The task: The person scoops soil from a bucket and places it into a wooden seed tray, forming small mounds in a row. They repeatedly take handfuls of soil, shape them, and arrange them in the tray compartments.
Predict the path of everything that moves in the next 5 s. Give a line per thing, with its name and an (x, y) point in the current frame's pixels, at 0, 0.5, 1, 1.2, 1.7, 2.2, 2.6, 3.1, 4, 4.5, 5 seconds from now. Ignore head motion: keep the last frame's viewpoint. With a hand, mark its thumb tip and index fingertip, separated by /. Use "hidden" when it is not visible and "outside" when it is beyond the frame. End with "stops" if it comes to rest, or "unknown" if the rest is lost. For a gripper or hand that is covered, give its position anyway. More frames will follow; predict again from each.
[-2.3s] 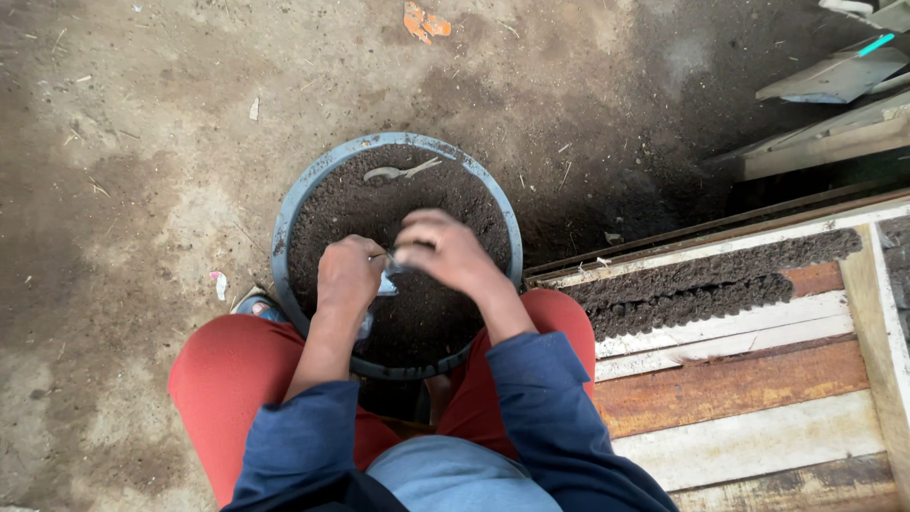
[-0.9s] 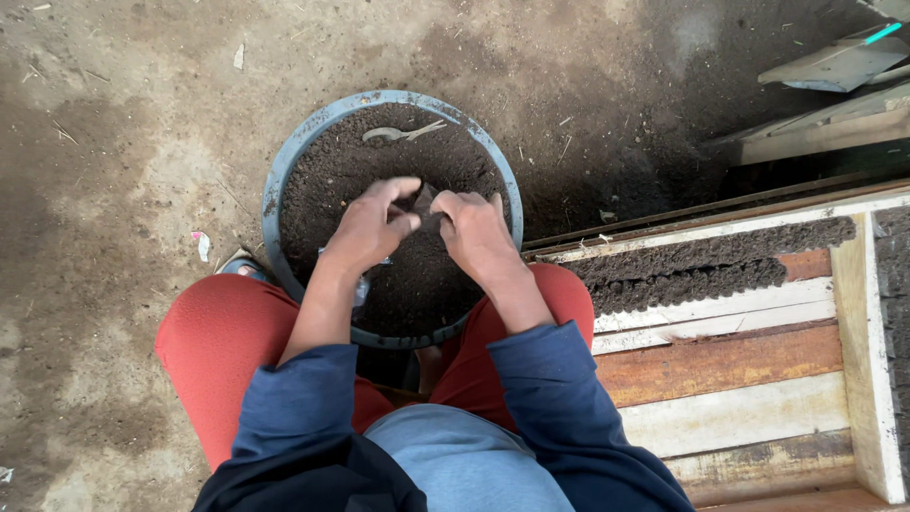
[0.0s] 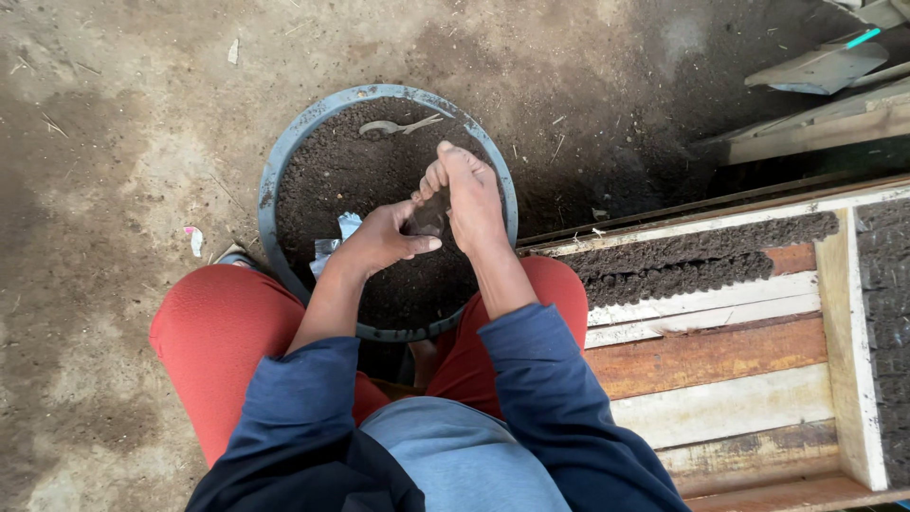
small clear plastic seedling bag: (425, 219) (454, 225) (803, 265) (761, 255) hidden hidden hidden hidden hidden hidden hidden
small clear plastic seedling bag: hidden hidden hidden hidden hidden (346, 196) (394, 186) (409, 214) (415, 212) (408, 212) (409, 198)
left hand: (442, 238)/(434, 212) (459, 247)/(447, 215) (655, 323)/(671, 302) (649, 336)/(675, 312) (373, 194)/(368, 185) (345, 197)/(332, 194) (389, 192)/(384, 187) (396, 165)/(403, 178) (404, 211)/(413, 200) (412, 214)/(411, 193) (421, 216)/(415, 213)
right hand: (441, 142)/(444, 183) (455, 238)/(457, 217) (792, 272)/(805, 254) (759, 246)/(759, 257) (699, 188)/(699, 177) (429, 188)/(421, 185) (402, 179)/(406, 165) (396, 202)/(415, 203) (439, 129)/(425, 142) (419, 193)/(403, 191) (452, 210)/(438, 162)

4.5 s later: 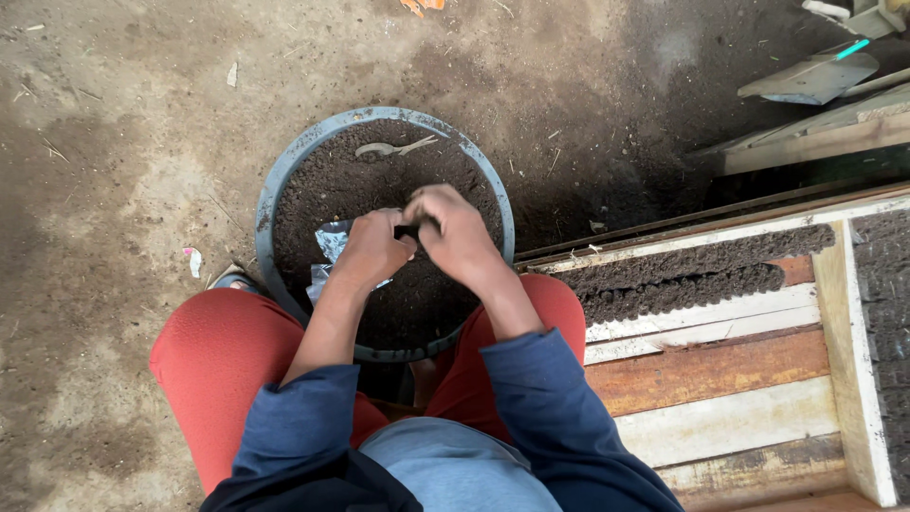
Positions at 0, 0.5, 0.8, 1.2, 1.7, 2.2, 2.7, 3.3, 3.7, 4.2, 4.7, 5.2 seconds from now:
small clear plastic seedling bag: (407, 235) (408, 220) (412, 233) (425, 239) (612, 241) (765, 273) hidden hidden hidden hidden hidden hidden
small clear plastic seedling bag: hidden hidden hidden hidden hidden hidden hidden (371, 219) (384, 218) (393, 243) (377, 240) (408, 232)
left hand: (411, 236)/(410, 215) (420, 238)/(414, 235) (431, 250)/(428, 227) (442, 261)/(437, 231) (529, 264)/(538, 226) (664, 349)/(678, 323) (350, 212)/(334, 196) (352, 203)/(350, 212) (385, 226)/(377, 220) (388, 210)/(391, 212) (363, 225)/(376, 229) (410, 235)/(411, 223)
right hand: (417, 217)/(402, 215) (450, 232)/(436, 185) (437, 184)/(436, 198) (428, 181)/(425, 215) (606, 253)/(617, 232) (772, 269)/(769, 268) (687, 196)/(683, 189) (387, 212)/(404, 174) (386, 214)/(389, 199) (381, 227)/(398, 227) (403, 211)/(425, 189) (445, 151)/(428, 165)

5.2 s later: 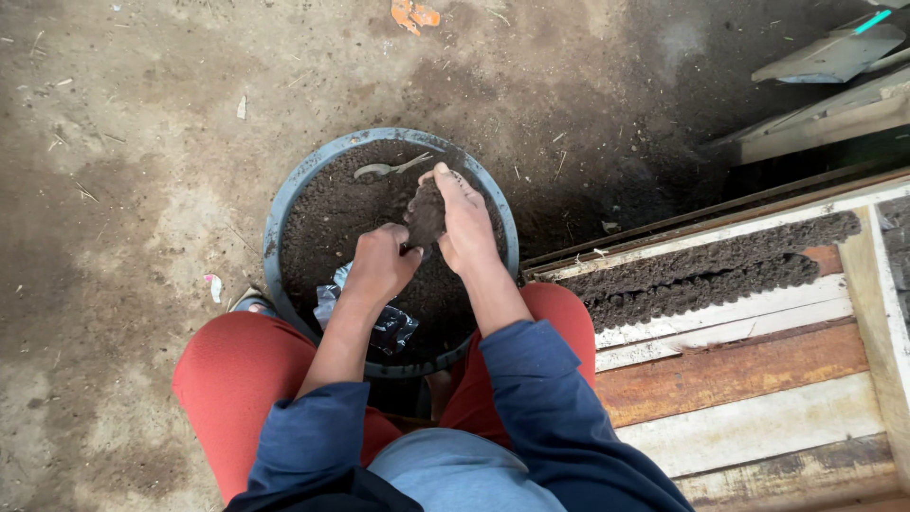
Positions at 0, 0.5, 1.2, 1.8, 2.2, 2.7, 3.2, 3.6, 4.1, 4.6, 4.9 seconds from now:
small clear plastic seedling bag: (411, 247) (420, 244) (405, 245) (413, 250) (600, 240) (800, 242) hidden hidden hidden hidden hidden
small clear plastic seedling bag: hidden hidden hidden hidden hidden hidden hidden hidden (367, 245) (378, 271) (374, 271)
left hand: (412, 250)/(413, 238) (414, 240)/(429, 217) (421, 260)/(418, 235) (440, 268)/(433, 257) (459, 253)/(461, 212) (684, 358)/(705, 328) (339, 246)/(344, 223) (337, 259)/(301, 259) (364, 242)/(353, 243) (371, 236)/(387, 242) (368, 236)/(373, 227)
right hand: (438, 167)/(423, 181) (431, 260)/(420, 245) (427, 193)/(429, 217) (398, 269)/(396, 235) (596, 251)/(601, 221) (804, 254)/(790, 238) (822, 237)/(821, 224) (551, 287)/(554, 277) (374, 251)/(392, 236) (371, 247)/(383, 268) (365, 253)/(387, 270)

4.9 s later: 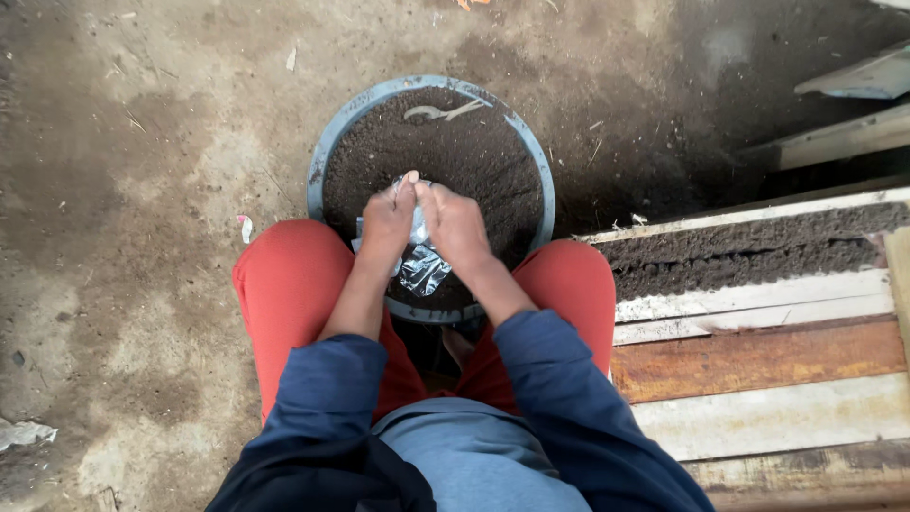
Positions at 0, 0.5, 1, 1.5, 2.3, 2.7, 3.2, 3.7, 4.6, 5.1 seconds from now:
small clear plastic seedling bag: (417, 216) (401, 227) (424, 227) (436, 218) (431, 214) (433, 219) (444, 209) (450, 202) (453, 207) (469, 207)
left hand: (413, 183)/(417, 178) (386, 199)/(376, 200) (416, 192)/(416, 194) (437, 194)/(436, 191) (421, 195)/(426, 200) (419, 194)/(435, 202) (443, 206)/(448, 205) (447, 191)/(462, 173) (472, 226)/(461, 201) (472, 229)/(456, 198)
right hand: (416, 189)/(432, 212) (445, 211)/(428, 180) (426, 203)/(449, 208) (437, 205)/(448, 183) (420, 222)/(431, 220) (430, 189)/(444, 172) (470, 129)/(456, 140) (465, 213)/(453, 201) (479, 107)/(478, 151) (473, 212)/(474, 196)

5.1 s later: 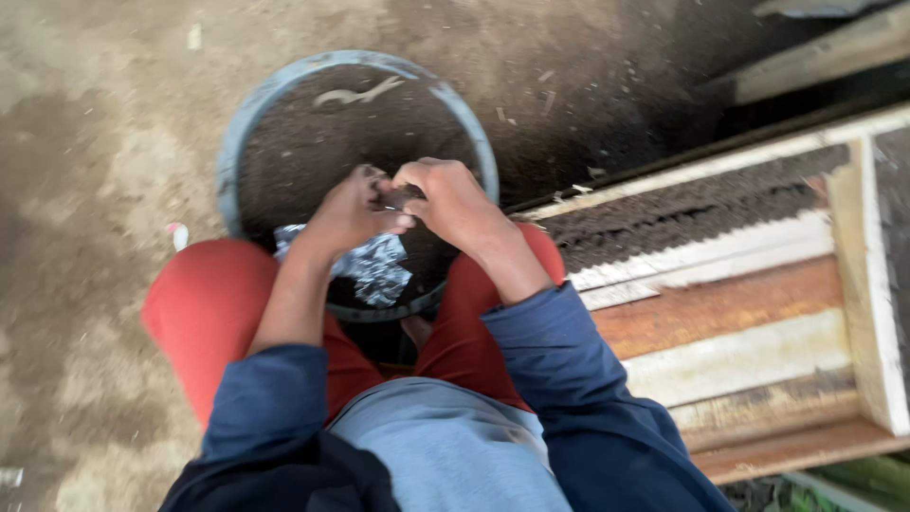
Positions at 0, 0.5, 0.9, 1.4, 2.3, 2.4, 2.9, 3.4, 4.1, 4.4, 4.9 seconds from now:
small clear plastic seedling bag: (400, 198) (859, 184) (786, 184) hidden hidden hidden hidden hidden hidden hidden hidden
small clear plastic seedling bag: hidden hidden hidden hidden (370, 208) (370, 207) (364, 216) (348, 208) (376, 198) (375, 189) (367, 177)
left hand: (410, 219)/(389, 186) (649, 247)/(690, 236) (667, 267)/(701, 257) (398, 202)/(391, 200) (359, 183)/(358, 191) (357, 184)/(359, 194) (355, 193)/(355, 200) (325, 194)/(344, 195) (374, 199)/(366, 177) (373, 190)/(384, 169) (382, 198)/(378, 178)
right hand: (401, 207)/(399, 190) (857, 190)/(866, 172) (789, 173)/(791, 186) (712, 131)/(709, 120) (372, 181)/(367, 178) (374, 181)/(368, 168) (359, 210)/(370, 208) (344, 180)/(354, 153) (376, 122)/(366, 130) (399, 203)/(377, 186) (371, 206)/(369, 155)

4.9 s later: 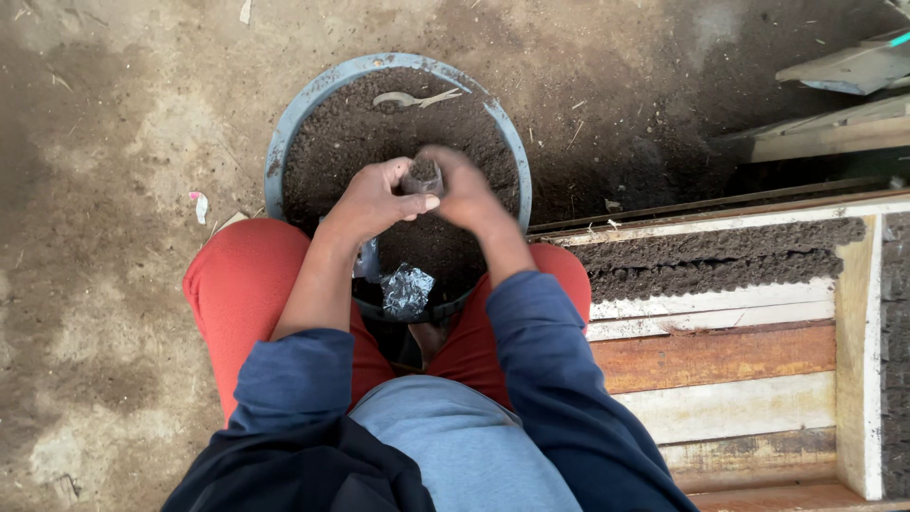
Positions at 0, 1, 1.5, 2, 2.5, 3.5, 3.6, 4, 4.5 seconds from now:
small clear plastic seedling bag: (422, 178) (457, 208) (844, 228) (816, 245) hidden hidden hidden hidden hidden
small clear plastic seedling bag: hidden hidden hidden hidden hidden (377, 174) (372, 185) (398, 194) (410, 196)
left hand: (435, 201)/(431, 180) (452, 227)/(446, 204) (643, 248)/(656, 231) (689, 296)/(732, 289) (506, 178)/(512, 178) (367, 167)/(360, 164) (357, 172)/(353, 175) (391, 190)/(380, 182) (389, 173)/(392, 180)
right hand: (417, 205)/(423, 155) (453, 226)/(449, 175) (821, 237)/(845, 214) (819, 249)/(810, 252) (834, 218)/(838, 244) (421, 206)/(422, 177) (422, 192)/(425, 170) (450, 172)/(458, 172) (409, 176)/(412, 158)

